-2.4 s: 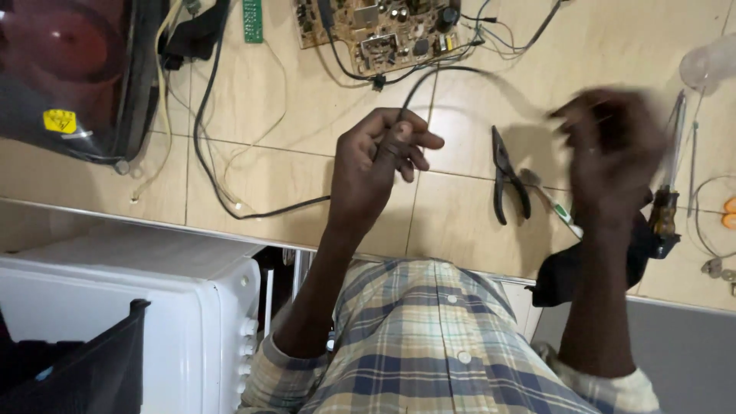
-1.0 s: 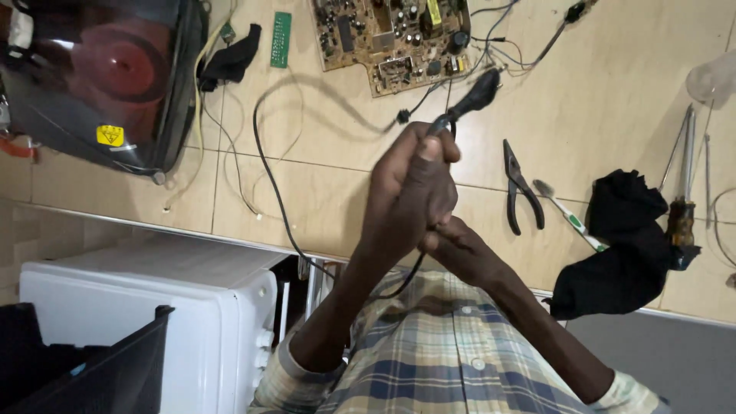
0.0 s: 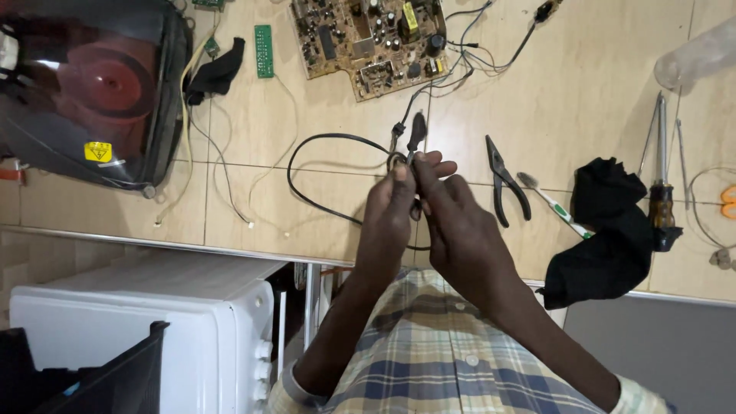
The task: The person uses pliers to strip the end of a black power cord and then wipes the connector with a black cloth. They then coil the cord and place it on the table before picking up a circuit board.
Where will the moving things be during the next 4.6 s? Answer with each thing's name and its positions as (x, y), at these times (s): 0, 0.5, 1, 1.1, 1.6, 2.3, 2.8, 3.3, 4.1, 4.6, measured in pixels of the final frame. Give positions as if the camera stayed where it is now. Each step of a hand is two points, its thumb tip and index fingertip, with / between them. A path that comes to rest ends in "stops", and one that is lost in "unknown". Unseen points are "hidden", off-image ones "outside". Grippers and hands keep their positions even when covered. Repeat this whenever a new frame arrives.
black power cord: (385, 173) (369, 167) (408, 187) (406, 182) (383, 175) (406, 186) (385, 164) (425, 199) (399, 172) (407, 183)
left hand: (403, 161)/(444, 165) (363, 144)/(403, 142) (412, 186)/(426, 198) (407, 185)/(420, 197) (353, 154)/(383, 157) (426, 210)/(422, 227) (398, 160)/(412, 124) (432, 214)/(447, 250) (409, 162)/(426, 139) (445, 217)/(443, 209)
right hand: (431, 205)/(415, 153) (418, 216)/(414, 237) (442, 188)/(435, 167) (438, 194)/(442, 162) (406, 230)/(399, 247) (432, 194)/(435, 144) (416, 212)/(405, 264) (432, 193)/(433, 189) (415, 219)/(416, 163) (422, 196)/(420, 184)

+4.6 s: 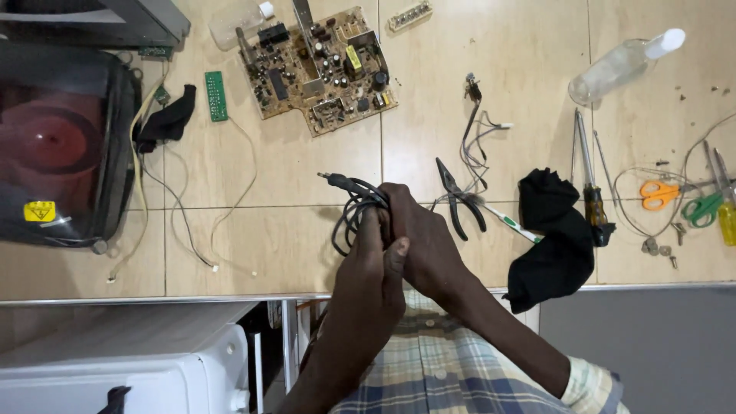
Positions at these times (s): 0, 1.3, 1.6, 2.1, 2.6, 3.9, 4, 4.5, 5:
black power cord: (362, 209) (400, 211) (409, 200) (404, 219) (391, 207) (420, 195) (422, 192) (408, 195) (383, 181)
left hand: (400, 238)/(398, 231) (409, 226)/(408, 182) (410, 215)/(407, 210) (358, 201)/(423, 222) (345, 195)/(370, 235) (395, 205)/(415, 231) (412, 210)/(413, 194) (407, 199)/(420, 224) (396, 188)/(410, 204)
right hand: (377, 220)/(376, 208) (403, 206)/(392, 183) (413, 192)/(436, 170) (418, 201)/(424, 186) (476, 168)/(457, 170) (442, 200)/(416, 206) (453, 196)/(422, 204) (444, 183)/(420, 204) (409, 209)/(422, 182)

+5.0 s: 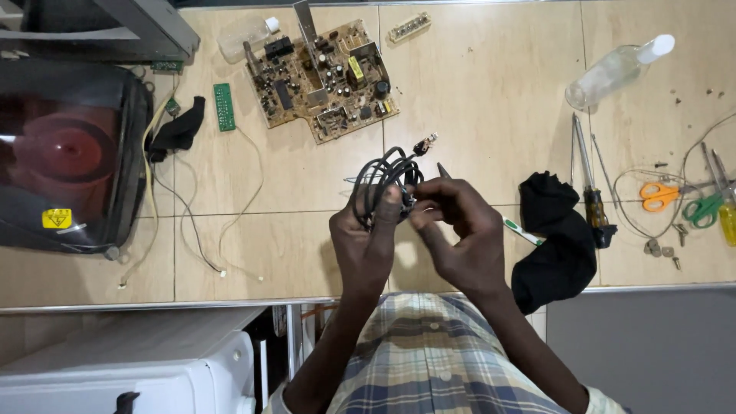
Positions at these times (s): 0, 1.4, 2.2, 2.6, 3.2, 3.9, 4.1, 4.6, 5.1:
black power cord: (388, 184) (408, 196) (407, 194) (425, 199) (436, 212) (434, 219) (432, 216) (414, 216) (406, 217)
left hand: (400, 190)/(413, 206) (395, 190)/(387, 201) (380, 187)/(382, 190) (382, 180)/(401, 197) (412, 189)/(429, 196) (422, 198)/(420, 193) (418, 199)/(417, 194) (402, 196)/(397, 182) (392, 202)/(397, 185)
right hand: (413, 212)/(425, 186) (492, 190)/(472, 162) (495, 207)/(489, 181) (497, 176)/(488, 156) (455, 168)/(450, 156) (439, 184)/(422, 183) (429, 185)/(419, 184) (416, 178)/(414, 186) (420, 170)/(422, 184)

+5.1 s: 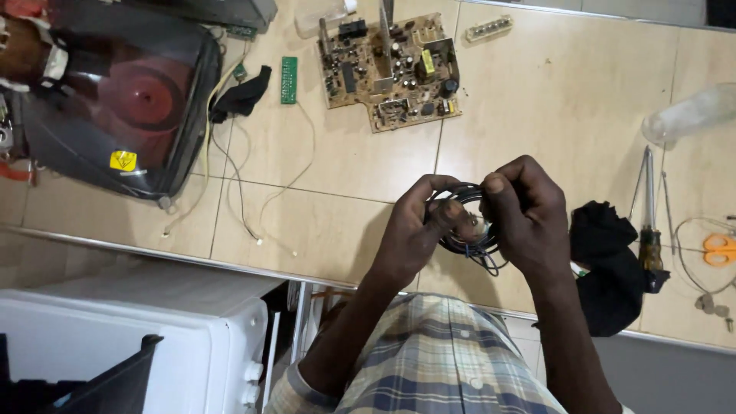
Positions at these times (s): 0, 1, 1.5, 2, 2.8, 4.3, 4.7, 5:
black power cord: (466, 221) (434, 229) (420, 193) (432, 192) (445, 203) (439, 227) (394, 215) (149, 261)
left hand: (457, 203)/(461, 187) (418, 194)/(436, 230) (397, 185)/(427, 183) (407, 189)/(429, 188) (460, 241)/(450, 182) (430, 214)/(425, 203) (357, 213)/(369, 191) (94, 261)/(147, 235)
right hand: (491, 176)/(488, 191) (430, 179)/(440, 187) (423, 205)/(441, 197) (458, 205)/(448, 217) (432, 218)/(430, 209) (435, 177)/(449, 187) (417, 178)/(417, 161) (496, 174)/(489, 174)

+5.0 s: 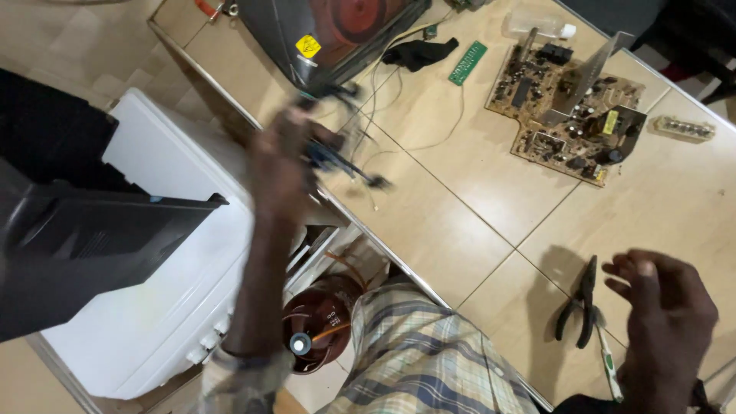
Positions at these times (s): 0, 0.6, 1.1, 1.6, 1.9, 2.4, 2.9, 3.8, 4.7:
black power cord: (328, 138) (243, 76) (250, 75) stops
large brown circuit board: (566, 109) (566, 109) (566, 109) (566, 109) (566, 109) (566, 109) (568, 108) (542, 174) (446, 195)
black needle-nose pliers: (582, 300) (582, 300) (582, 300) (582, 300) (582, 300) (582, 300) (582, 300) hidden (612, 302)
left hand: (295, 109)/(326, 116) (225, 67)/(228, 63) (197, 63)/(213, 76) (216, 95)/(198, 83) (286, 130)/(289, 121) (424, 153)/(416, 139) (384, 166)/(379, 157) (469, 191)/(470, 179) (429, 197)/(419, 216)
right hand: (644, 259)/(631, 254) (646, 289)/(637, 288) (654, 301)/(642, 298) (663, 313)/(649, 309) (648, 315)/(634, 312) (640, 164)/(688, 147) (591, 117)/(655, 89) (577, 203)/(605, 195) (590, 322)/(610, 309)

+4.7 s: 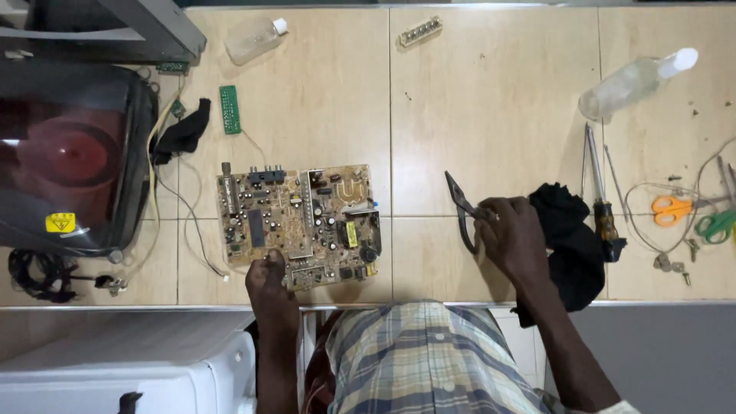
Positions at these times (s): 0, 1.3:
large brown circuit board: (299, 227) (252, 242)
black needle-nose pliers: (465, 207) (482, 208)
left hand: (277, 248)/(283, 269) (243, 290)/(230, 279)
right hand: (477, 222)/(481, 201) (561, 239)/(575, 211)

